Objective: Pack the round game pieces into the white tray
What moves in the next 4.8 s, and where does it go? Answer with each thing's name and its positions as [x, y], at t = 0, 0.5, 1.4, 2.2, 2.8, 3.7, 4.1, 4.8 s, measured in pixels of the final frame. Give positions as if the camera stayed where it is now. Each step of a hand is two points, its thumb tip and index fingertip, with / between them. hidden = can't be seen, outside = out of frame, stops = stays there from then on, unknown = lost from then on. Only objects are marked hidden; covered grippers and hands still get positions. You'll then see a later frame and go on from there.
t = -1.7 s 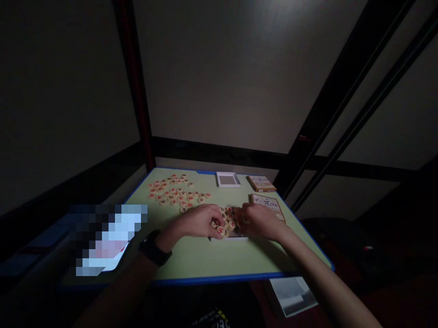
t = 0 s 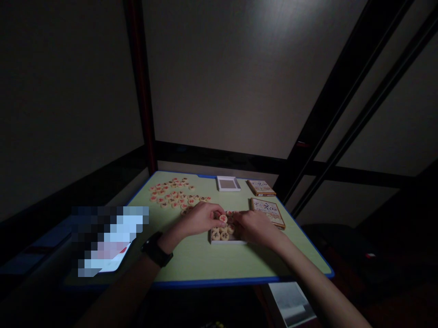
round wooden game piece with red character: hidden hidden hidden hidden hidden hidden [193, 207] [229, 218]
left hand: [224, 224]/[224, 219] [222, 224]/[226, 217] [223, 213]/[225, 204] [205, 199]/[207, 200] [193, 198]/[191, 200] [185, 196]/[186, 199] [183, 193]/[183, 197] [188, 212]/[191, 207]
right hand: [238, 225]/[235, 223] [240, 225]/[236, 223] [240, 229]/[239, 224] [236, 220]/[239, 218] [229, 203]/[225, 206] [225, 206]/[221, 209] [196, 211]/[195, 210] [233, 221]/[225, 220]

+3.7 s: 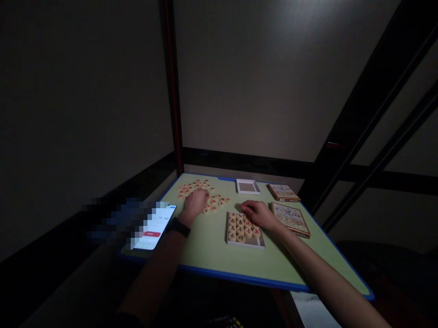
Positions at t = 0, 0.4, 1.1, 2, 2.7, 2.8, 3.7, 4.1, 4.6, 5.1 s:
round wooden game piece with red character: hidden [213, 206] [246, 217] [256, 240] [255, 240] [255, 240] [255, 240] [255, 240] [255, 240] hidden
left hand: [206, 195]/[207, 199] [204, 193]/[205, 197] [209, 210]/[212, 206] [211, 205]/[213, 207] stops
right hand: [243, 207]/[239, 211] [215, 210]/[214, 209] [250, 221]/[243, 220] [253, 244]/[262, 241] [260, 234]/[256, 239] [260, 234]/[257, 237] [263, 227]/[257, 226] [260, 231]/[255, 233] [258, 232]/[252, 232] [261, 239]/[257, 248]

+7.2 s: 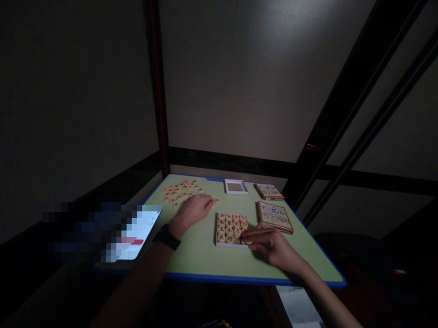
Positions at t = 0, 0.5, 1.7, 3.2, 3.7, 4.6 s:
left hand: [211, 202]/[211, 207] [211, 203]/[210, 208] [203, 194]/[205, 197] [201, 202]/[201, 201] [238, 241]/[240, 236] [238, 236]/[244, 238]
right hand: [249, 246]/[240, 243] [250, 245]/[241, 232] [246, 251]/[230, 239] [227, 206]/[219, 201] [239, 206]/[234, 197] [238, 208]/[233, 199]

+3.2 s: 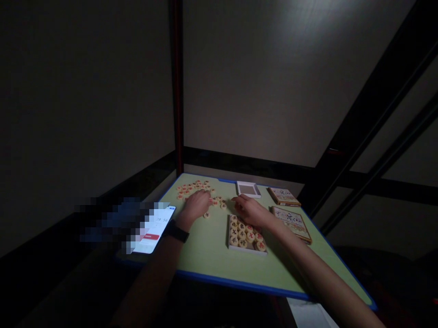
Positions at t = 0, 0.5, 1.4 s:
left hand: [213, 202]/[213, 201] [251, 246]/[253, 241] [252, 241]/[258, 243]
right hand: [239, 208]/[232, 203] [253, 210]/[248, 200] [251, 212]/[246, 202]

